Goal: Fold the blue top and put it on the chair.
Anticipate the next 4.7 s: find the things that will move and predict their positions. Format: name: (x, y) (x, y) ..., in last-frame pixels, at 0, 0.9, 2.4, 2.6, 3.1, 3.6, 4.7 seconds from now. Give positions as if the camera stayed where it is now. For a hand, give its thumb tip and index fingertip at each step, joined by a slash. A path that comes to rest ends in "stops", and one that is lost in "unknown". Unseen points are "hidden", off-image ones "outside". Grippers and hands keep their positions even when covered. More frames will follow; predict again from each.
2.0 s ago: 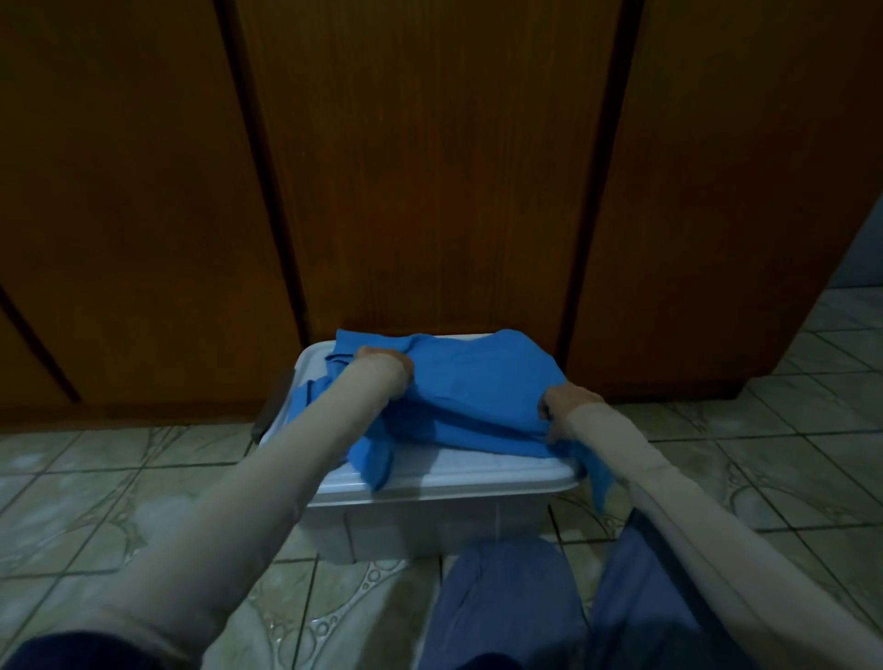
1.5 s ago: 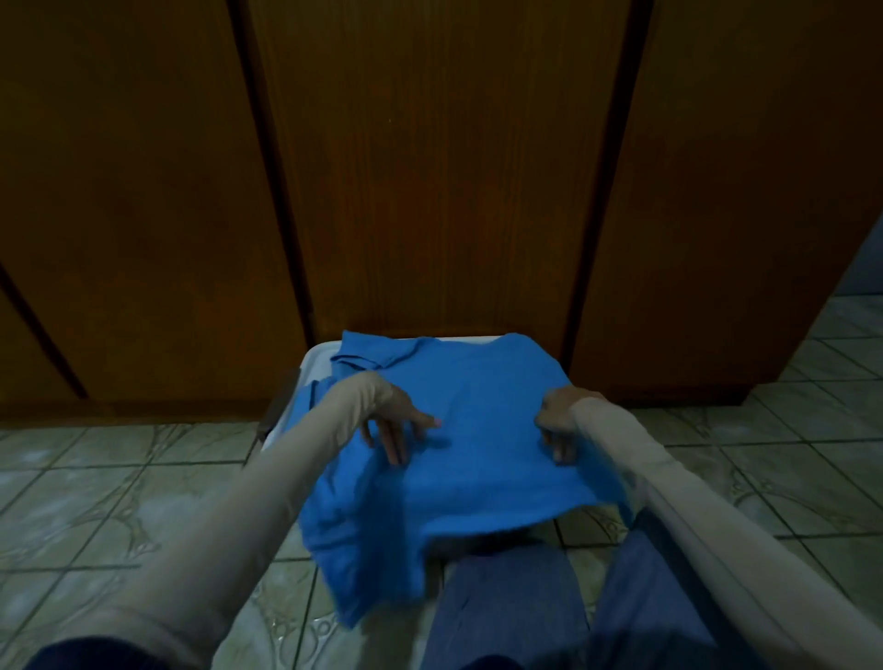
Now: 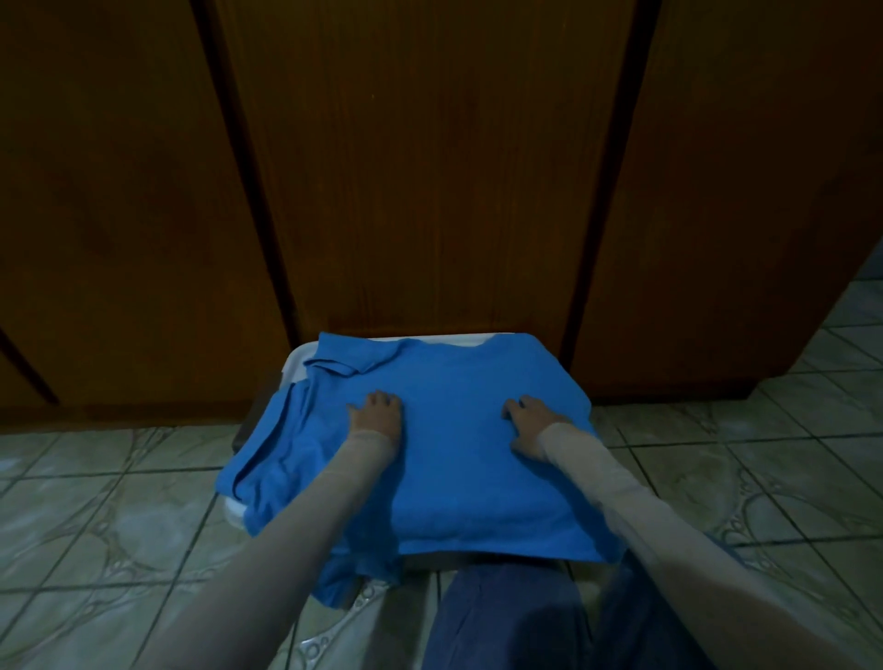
blue polo shirt: (435, 446) (433, 444) (436, 435) (440, 431) (429, 426) (438, 448) (426, 466)
left hand: (384, 420)/(387, 394) (449, 353)/(451, 336) (345, 380)/(352, 358) (345, 382)/(354, 365) (321, 357)/(335, 366) (339, 377)/(323, 374) (424, 394)/(395, 372)
right hand: (516, 438)/(505, 414) (496, 348)/(496, 333) (400, 376)/(391, 366) (394, 364)/(380, 351) (391, 357)/(386, 355) (441, 381)/(425, 346) (507, 367)/(489, 349)

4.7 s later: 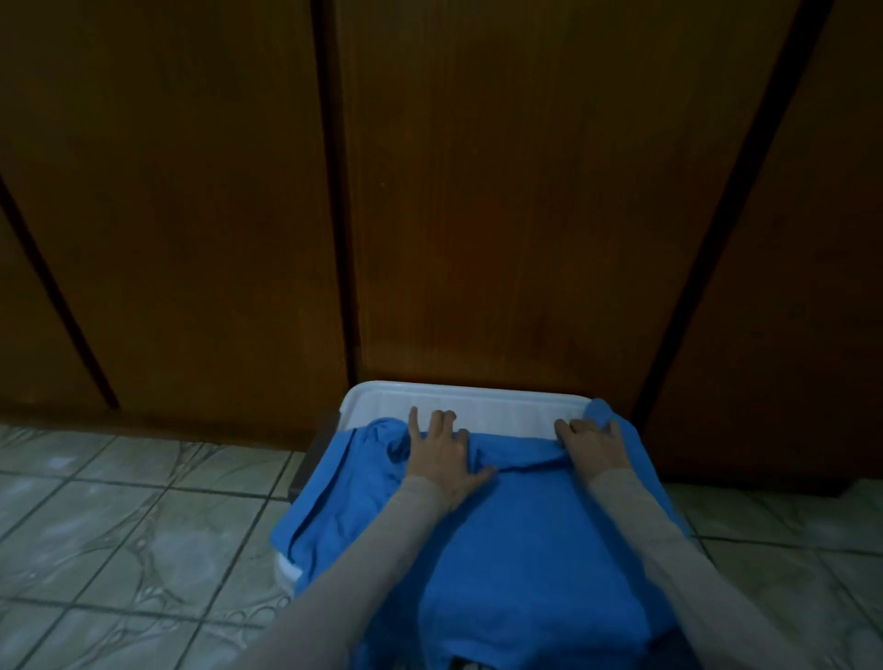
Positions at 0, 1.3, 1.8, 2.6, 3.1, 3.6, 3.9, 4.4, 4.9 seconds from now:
blue polo shirt: (486, 541) (484, 543) (484, 541) (481, 539) (483, 505) (483, 509) (485, 514) (504, 516) (500, 521)
left hand: (492, 462)/(460, 430) (485, 486)/(492, 439) (522, 468)/(520, 436) (523, 496)/(498, 443) (519, 456)/(498, 408) (518, 458)/(498, 411) (512, 460)/(495, 417) (400, 422)/(410, 417) (357, 445)/(391, 431)
right hand: (582, 440)/(561, 416) (672, 483)/(669, 453) (678, 486)/(666, 459) (561, 482)/(575, 444) (548, 445)/(566, 413) (581, 444)/(633, 425) (607, 451)/(633, 424) (476, 475)/(436, 431) (429, 454)/(428, 437)

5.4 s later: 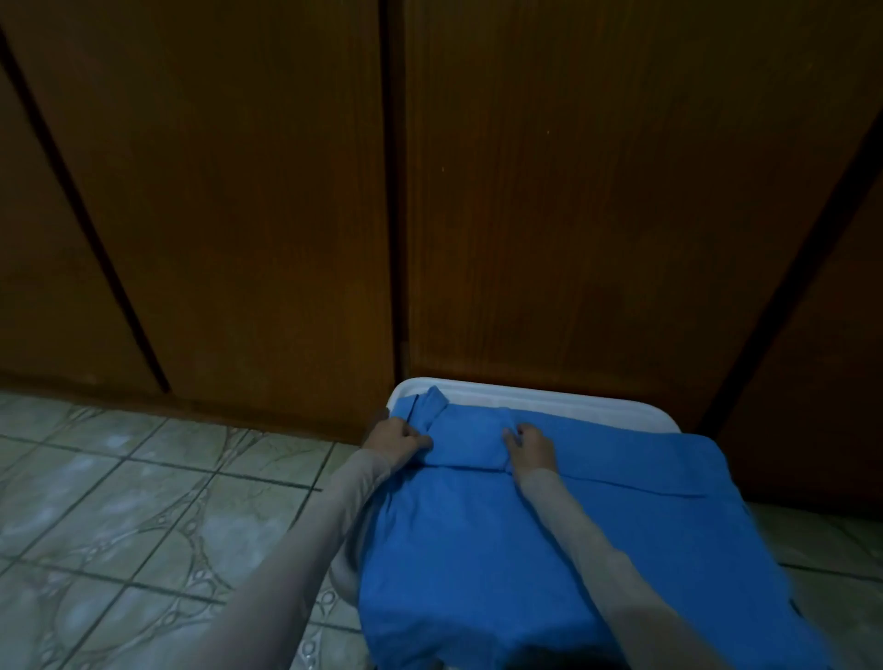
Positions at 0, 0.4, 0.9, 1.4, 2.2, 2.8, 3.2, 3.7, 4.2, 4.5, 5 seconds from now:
blue polo shirt: (559, 536) (561, 538) (561, 536) (555, 532) (549, 524) (547, 529) (540, 498) (543, 477) (534, 476) (534, 479) (541, 475)
left hand: (431, 439)/(418, 445) (430, 424)/(415, 423) (408, 392)/(401, 398) (490, 437)/(488, 412) (519, 497)/(530, 458) (529, 645)/(561, 533) (509, 544)/(529, 509) (534, 449)/(515, 444) (590, 459)/(573, 442) (599, 460)/(586, 443) (619, 502)/(622, 469)
right hand: (506, 427)/(506, 443) (507, 435)/(516, 413) (496, 446)/(499, 418) (523, 455)/(533, 425) (614, 525)/(614, 478) (650, 664)/(601, 547) (737, 560)/(692, 522) (768, 507)/(777, 494) (759, 475)/(774, 486) (775, 491)/(795, 498) (652, 515)/(660, 468)

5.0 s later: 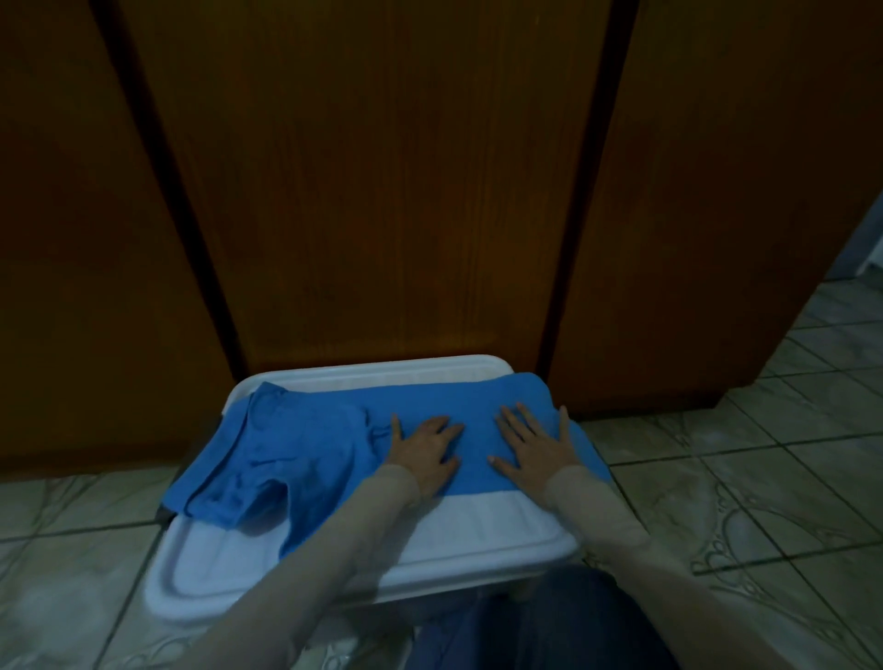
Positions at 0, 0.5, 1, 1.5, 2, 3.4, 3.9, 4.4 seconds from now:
blue polo shirt: (389, 442) (404, 444) (404, 440) (407, 441) (409, 443) (398, 439) (374, 444) (375, 442)
left hand: (458, 448)/(462, 417) (283, 442)/(290, 444) (250, 441)/(241, 436) (260, 456)/(272, 433) (265, 405)/(296, 430) (370, 445)/(362, 407) (480, 449)/(489, 417) (475, 454)/(489, 417)
right hand: (488, 452)/(495, 408) (353, 473)/(364, 419) (341, 409)/(346, 386) (353, 399)/(351, 418) (362, 425)/(322, 429) (460, 434)/(472, 402) (537, 411)/(541, 427) (547, 407)/(550, 428)

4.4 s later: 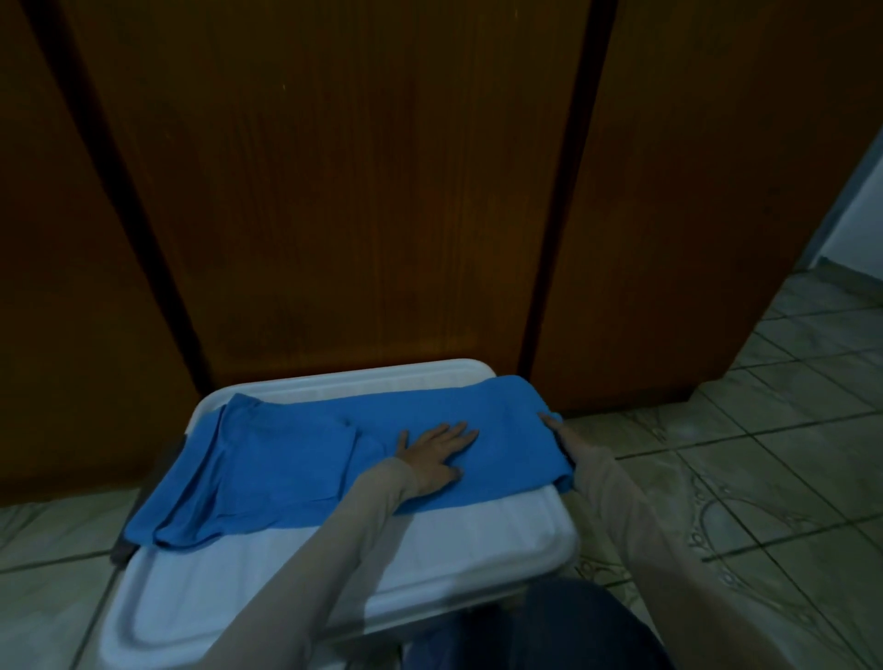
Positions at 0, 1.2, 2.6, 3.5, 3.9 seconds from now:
blue polo shirt: (356, 456) (394, 464) (358, 462) (371, 484) (370, 463)
left hand: (461, 465)/(474, 425) (422, 372)/(448, 409) (353, 456)/(342, 410) (300, 499)/(318, 445) (317, 481)/(316, 468)
right hand: (532, 412)/(535, 432) (456, 381)/(459, 369) (402, 447)/(397, 420) (463, 469)/(411, 463) (433, 487)/(420, 463)

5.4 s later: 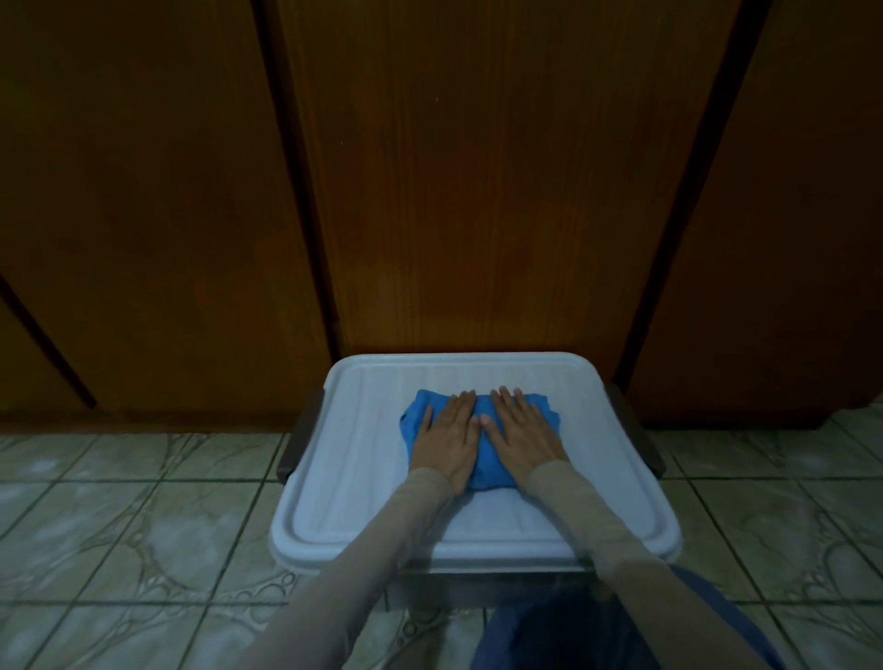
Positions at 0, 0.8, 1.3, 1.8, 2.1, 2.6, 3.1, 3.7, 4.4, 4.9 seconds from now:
blue polo shirt: (480, 439) (487, 441) (504, 391) (499, 441) (503, 439) (484, 452) (494, 462) (498, 463) (487, 454) (482, 451)
left hand: (473, 414)/(468, 388) (434, 412)/(402, 399) (442, 378)/(448, 355) (397, 429)/(419, 431) (475, 453)/(436, 405) (425, 397)/(406, 426) (429, 405)/(424, 402) (438, 429)/(420, 437) (418, 406)/(413, 416) (426, 415)/(401, 433)
right hand: (483, 415)/(495, 387) (513, 416)/(553, 393) (562, 393)/(555, 351) (560, 426)/(550, 425) (527, 407)/(529, 383) (548, 406)/(554, 417) (570, 381)/(573, 417) (544, 414)/(564, 437) (519, 409)/(557, 424) (522, 413)/(558, 422)

